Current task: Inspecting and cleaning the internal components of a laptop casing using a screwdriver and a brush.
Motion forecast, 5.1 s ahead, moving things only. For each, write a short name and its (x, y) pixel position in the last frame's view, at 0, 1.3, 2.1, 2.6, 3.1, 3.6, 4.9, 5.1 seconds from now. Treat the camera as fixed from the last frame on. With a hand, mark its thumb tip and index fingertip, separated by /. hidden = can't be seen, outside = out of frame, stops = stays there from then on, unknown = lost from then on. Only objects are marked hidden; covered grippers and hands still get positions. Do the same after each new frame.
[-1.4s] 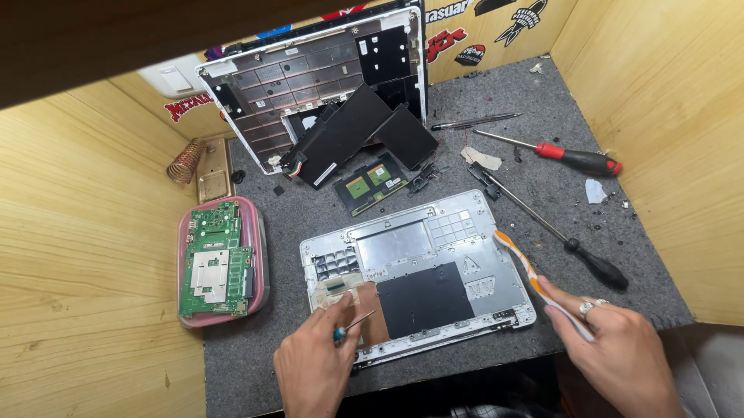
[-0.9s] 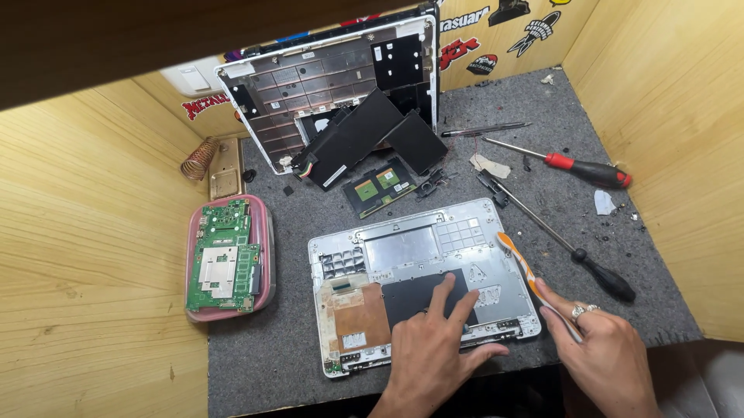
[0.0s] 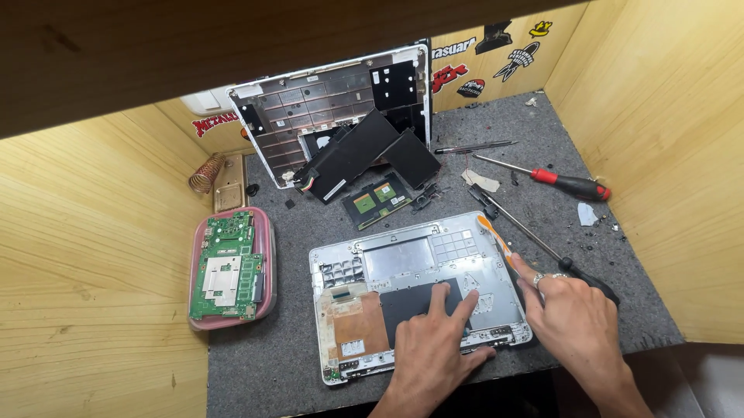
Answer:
orange and white toothbrush: (511, 258) (504, 260) (527, 309) (528, 306) (521, 301) (522, 288) (539, 278) (539, 278)
left hand: (493, 352)/(473, 293) (492, 343)/(470, 288) (493, 339)/(470, 287) (494, 339)/(470, 287) (494, 339)/(469, 286) (494, 339)/(470, 286) (500, 321)/(505, 322) (518, 329)/(512, 315)
right hand: (523, 284)/(512, 258) (527, 288)/(513, 265) (553, 356)/(536, 314) (549, 350)/(535, 314) (542, 344)/(525, 303) (544, 324)/(532, 291) (493, 372)/(508, 326) (503, 362)/(511, 322)

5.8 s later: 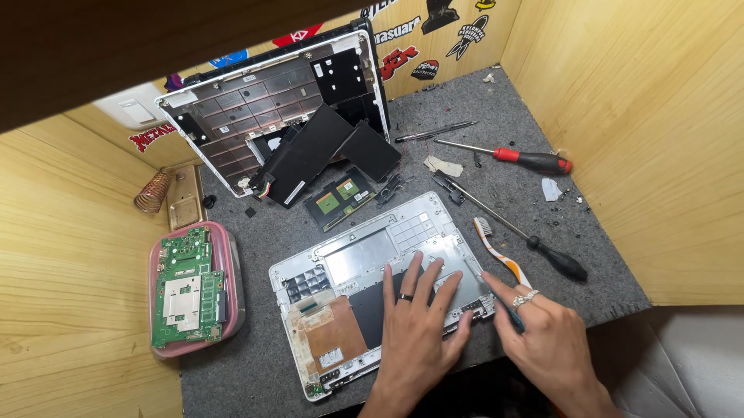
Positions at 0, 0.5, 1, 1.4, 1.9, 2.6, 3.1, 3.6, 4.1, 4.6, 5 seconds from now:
small teal-handled screwdriver: (509, 311) (498, 299) (498, 300) hidden hidden hidden hidden hidden hidden hidden hidden
right hand: (498, 307)/(485, 272) (485, 296)/(473, 266) (488, 293)/(476, 264) (492, 301)/(481, 275) (482, 295)/(469, 261) (493, 298)/(474, 267) (492, 296)/(474, 265) (492, 298)/(472, 265) (493, 297)/(472, 267) (492, 295)/(472, 263) (493, 289)/(471, 259)

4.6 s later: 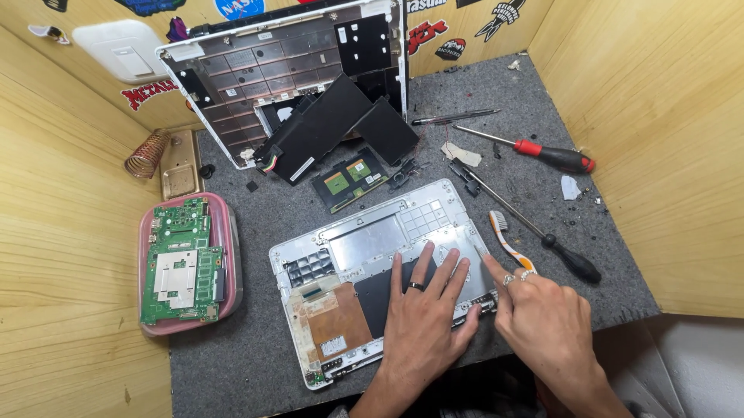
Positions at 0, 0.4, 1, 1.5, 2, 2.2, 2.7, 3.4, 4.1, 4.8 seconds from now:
right hand: (504, 292)/(485, 258) (506, 286)/(484, 254) (501, 290)/(485, 255) (502, 288)/(483, 257) (505, 293)/(484, 261) (502, 285)/(482, 257) (502, 285)/(481, 256) (498, 290)/(481, 263) (495, 280)/(487, 273) (497, 293)/(478, 261)

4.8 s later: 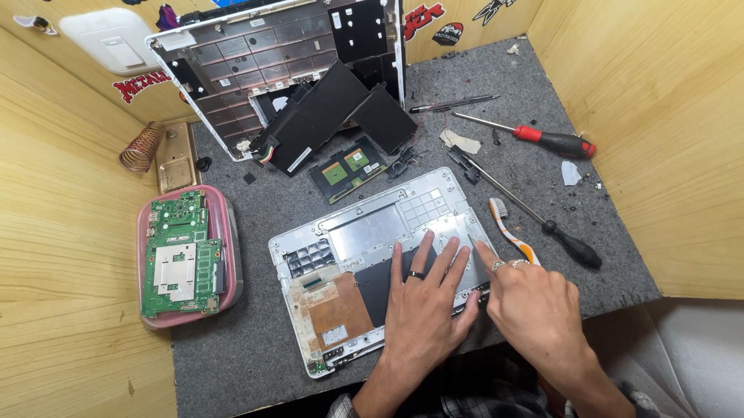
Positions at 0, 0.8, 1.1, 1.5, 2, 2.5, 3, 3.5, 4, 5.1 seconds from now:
right hand: (497, 279)/(478, 248) (496, 265)/(479, 246) (501, 268)/(478, 238) (499, 274)/(481, 248) (500, 269)/(477, 239) (501, 268)/(476, 239) (504, 274)/(498, 271) (495, 264)/(484, 250) (493, 252)/(475, 229) (499, 263)/(490, 249)

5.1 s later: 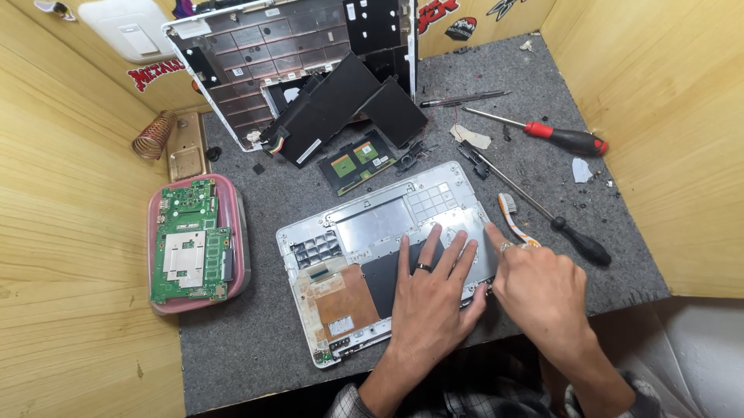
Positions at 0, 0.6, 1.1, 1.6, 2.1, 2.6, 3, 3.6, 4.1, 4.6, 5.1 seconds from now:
small teal-handled screwdriver: hidden hidden (532, 300) (502, 346) (522, 345) (591, 262) (586, 265) (589, 270) (590, 272) (589, 279) (589, 279)
left hand: (485, 286)/(474, 244) (486, 284)/(475, 241) (475, 281)/(459, 240) (463, 357)/(457, 353) (328, 400)/(348, 383) (256, 358)/(268, 378) (222, 374)/(251, 377) (264, 354)/(280, 372) (270, 345)/(266, 349) (270, 346)/(279, 330) (281, 335)/(288, 321)
right hand: (507, 258)/(498, 244) (509, 273)/(488, 238) (505, 293)/(486, 263) (514, 358)/(485, 331) (532, 354)/(501, 322) (587, 272)/(593, 237) (583, 268)/(587, 234) (588, 276)/(592, 240) (588, 279)/(590, 243) stops

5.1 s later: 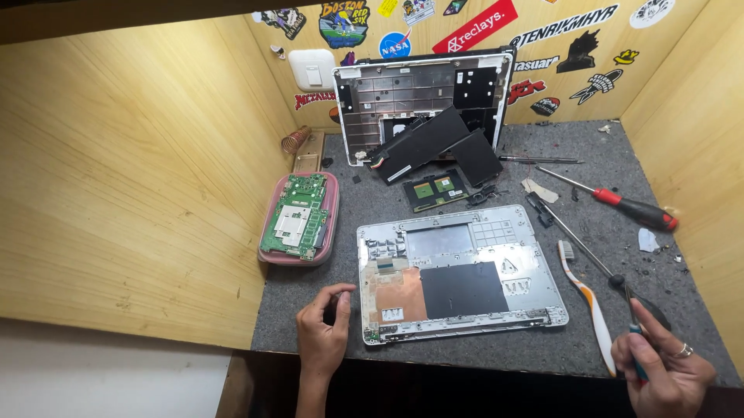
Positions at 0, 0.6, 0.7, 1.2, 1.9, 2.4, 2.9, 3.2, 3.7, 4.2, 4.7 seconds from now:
small teal-handled screwdriver: (636, 331) (630, 330) (609, 311) (462, 224) (461, 224) (459, 224) (463, 222) (462, 224) (460, 224) stops
left hand: (348, 296)/(354, 290) (355, 282)/(362, 275) (377, 268)/(384, 256) (421, 242)/(427, 211) stops
right hand: (635, 335)/(639, 303) (631, 335)/(627, 306) (607, 315)/(600, 291) (481, 226)/(470, 223) (484, 223)/(470, 222) (484, 222)/(466, 225) (482, 219)/(473, 223) (480, 221)/(472, 225) (482, 219)/(468, 223) (484, 220)/(477, 227) (477, 223)/(461, 224)

